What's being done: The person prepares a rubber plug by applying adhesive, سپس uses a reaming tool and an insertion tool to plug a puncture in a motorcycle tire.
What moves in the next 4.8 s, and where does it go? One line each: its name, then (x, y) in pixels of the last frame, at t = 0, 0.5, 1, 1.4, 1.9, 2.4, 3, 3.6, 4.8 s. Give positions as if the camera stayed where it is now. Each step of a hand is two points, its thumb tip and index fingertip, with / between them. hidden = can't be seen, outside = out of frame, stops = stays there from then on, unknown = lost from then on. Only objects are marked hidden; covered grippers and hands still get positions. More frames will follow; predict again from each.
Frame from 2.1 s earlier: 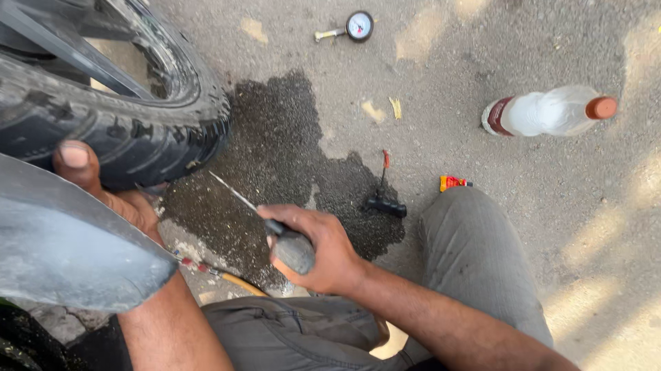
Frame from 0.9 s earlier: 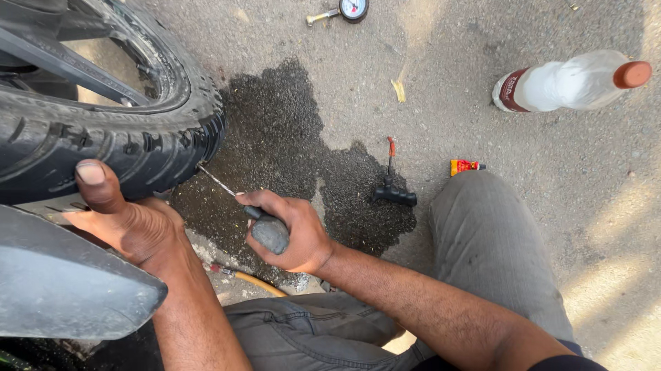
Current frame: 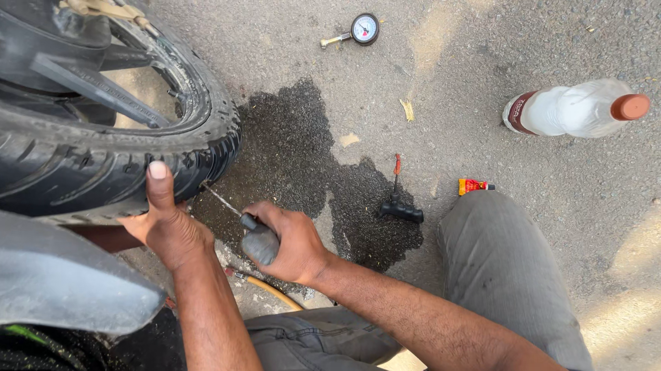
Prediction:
T-handle reaming tool with gray grip: (254, 232) (239, 224) (268, 244) (279, 237) (272, 243) (255, 246) (265, 213) (268, 238) (268, 246)
right hand: (247, 246)/(248, 215) (229, 242)/(233, 205) (272, 261)/(253, 215) (263, 251)/(253, 212) (257, 255)/(245, 217) (248, 267)/(237, 215) (246, 237)/(239, 203) (259, 258)/(245, 219) (253, 264)/(241, 224)

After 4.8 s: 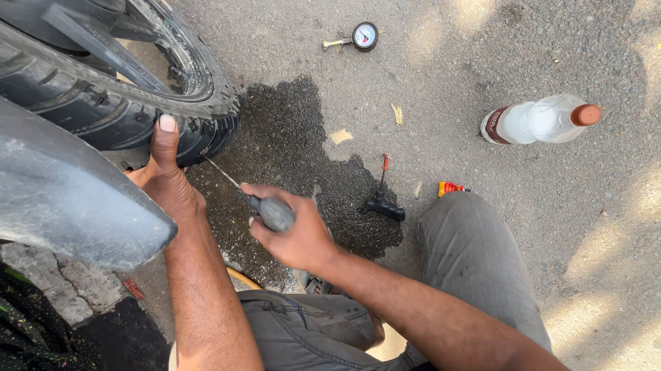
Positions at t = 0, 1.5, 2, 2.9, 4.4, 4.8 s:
T-handle reaming tool with gray grip: (265, 208) (250, 193) (263, 205) (249, 192) (253, 168) (264, 179)
left hand: (170, 125)/(102, 119) (168, 124)/(107, 120) (169, 122)/(108, 119) (168, 122)/(102, 117) (171, 124)/(116, 120) (175, 125)/(115, 124)
right hand: (250, 223)/(241, 185) (238, 215)/(233, 179) (248, 218)/(244, 183) (238, 215)/(232, 177) (246, 197)/(235, 167) (242, 203)/(234, 170)

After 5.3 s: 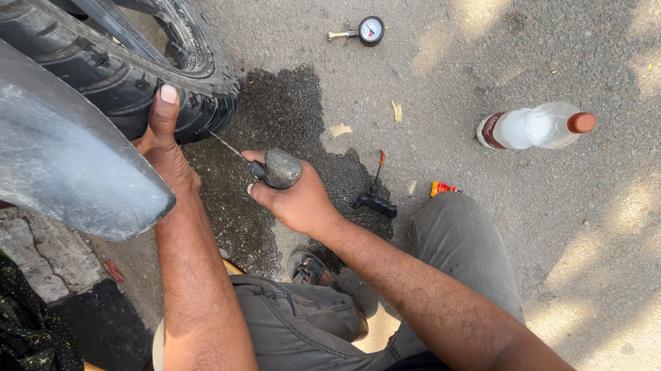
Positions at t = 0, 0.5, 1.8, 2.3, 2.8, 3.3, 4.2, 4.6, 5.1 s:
T-handle reaming tool with gray grip: (271, 169) (257, 173) (207, 158) (233, 153) (223, 156) (231, 176) (263, 188) (264, 186) (245, 164)
left hand: (170, 98)/(105, 96) (171, 101)/(111, 93) (163, 95)/(116, 81) (175, 104)/(111, 100) (175, 104)/(112, 94) (172, 98)/(115, 79) (176, 103)/(118, 83) (179, 106)/(115, 92) (179, 105)/(118, 87)
right hand: (251, 191)/(245, 156) (240, 195)/(233, 161) (209, 165)/(219, 137) (252, 149)/(291, 109) (250, 179)/(237, 135) (237, 200)/(229, 167) (249, 204)/(249, 172) (251, 198)/(250, 169) (235, 184)/(241, 158)

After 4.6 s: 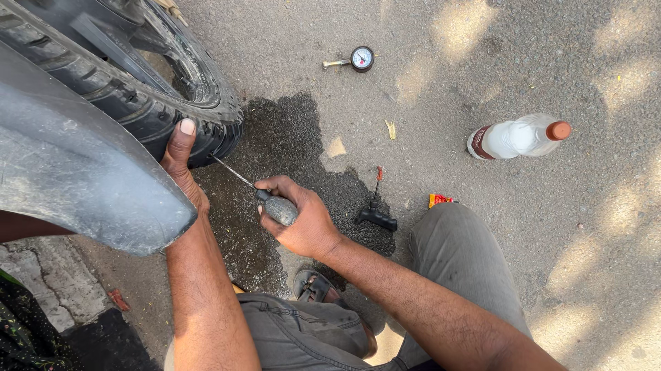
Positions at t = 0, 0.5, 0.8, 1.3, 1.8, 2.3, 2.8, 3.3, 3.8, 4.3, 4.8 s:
T-handle reaming tool with gray grip: (272, 203) (254, 183) (242, 180) (217, 175) (235, 170) (239, 180) (245, 171) (248, 164) (258, 178) (249, 182) (241, 180)
left hand: (194, 133)/(134, 124) (194, 132)/(138, 119) (194, 130)/(141, 114) (191, 133)/(153, 119) (194, 139)/(148, 131) (195, 132)/(157, 123) (202, 140)/(165, 132) (206, 137)/(182, 129) (211, 136)/(155, 125) (209, 129)/(161, 132) (206, 134)/(163, 134)
right hand: (259, 215)/(259, 187) (245, 201)/(250, 178) (242, 193)/(252, 177) (232, 175)/(230, 155) (256, 201)/(248, 157) (248, 201)/(230, 178) (264, 196)/(237, 166) (232, 187)/(230, 160) (251, 179)/(254, 170) (243, 197)/(250, 161) (233, 205)/(228, 179)

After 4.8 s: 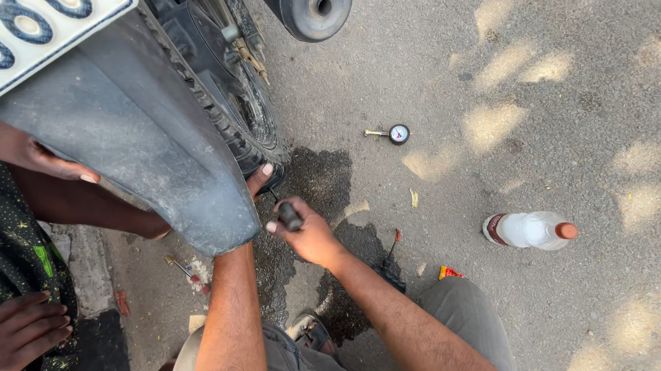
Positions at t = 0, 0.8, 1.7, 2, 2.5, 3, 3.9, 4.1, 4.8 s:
T-handle reaming tool with gray grip: (286, 212) (316, 246) (303, 221) (300, 217) (289, 211) (283, 206) (293, 213) (295, 207) (275, 202)
right hand: (274, 232)/(276, 210) (304, 256)/(313, 231) (293, 228)/(301, 215) (289, 228)/(299, 210) (278, 220)/(291, 205) (275, 216)/(283, 195) (284, 222)/(289, 207) (284, 220)/(289, 203) (283, 209)/(288, 193)

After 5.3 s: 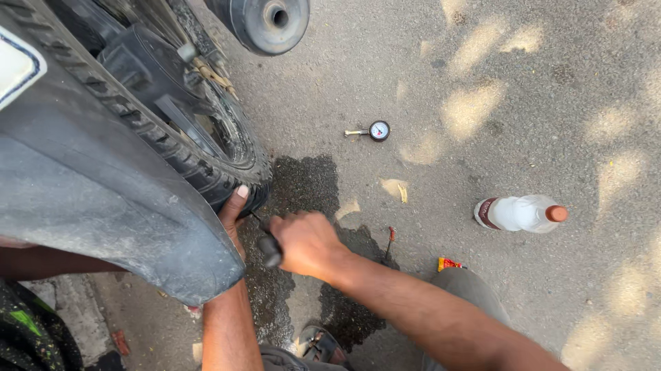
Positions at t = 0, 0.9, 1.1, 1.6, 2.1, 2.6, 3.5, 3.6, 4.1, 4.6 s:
T-handle reaming tool with gray grip: (268, 244) (302, 258) (291, 251) (283, 250) (270, 238) (264, 238) (265, 242) (251, 240) (291, 256) (281, 249)
left hand: (236, 191)/(185, 189) (236, 194)/(203, 181) (237, 194)/(187, 183) (235, 194)/(193, 184) (239, 191)/(186, 184) (240, 195)/(183, 187) (232, 191)/(187, 181) (231, 196)/(198, 184) (233, 192)/(181, 183) (234, 192)/(185, 183)
right hand: (270, 242)/(275, 228) (299, 270)/(306, 253) (288, 268)/(295, 249) (282, 263)/(290, 247) (278, 248)/(279, 233) (267, 244)/(274, 229) (262, 262)/(270, 246) (257, 255)/(263, 240) (287, 271)/(299, 258) (275, 269)/(286, 252)

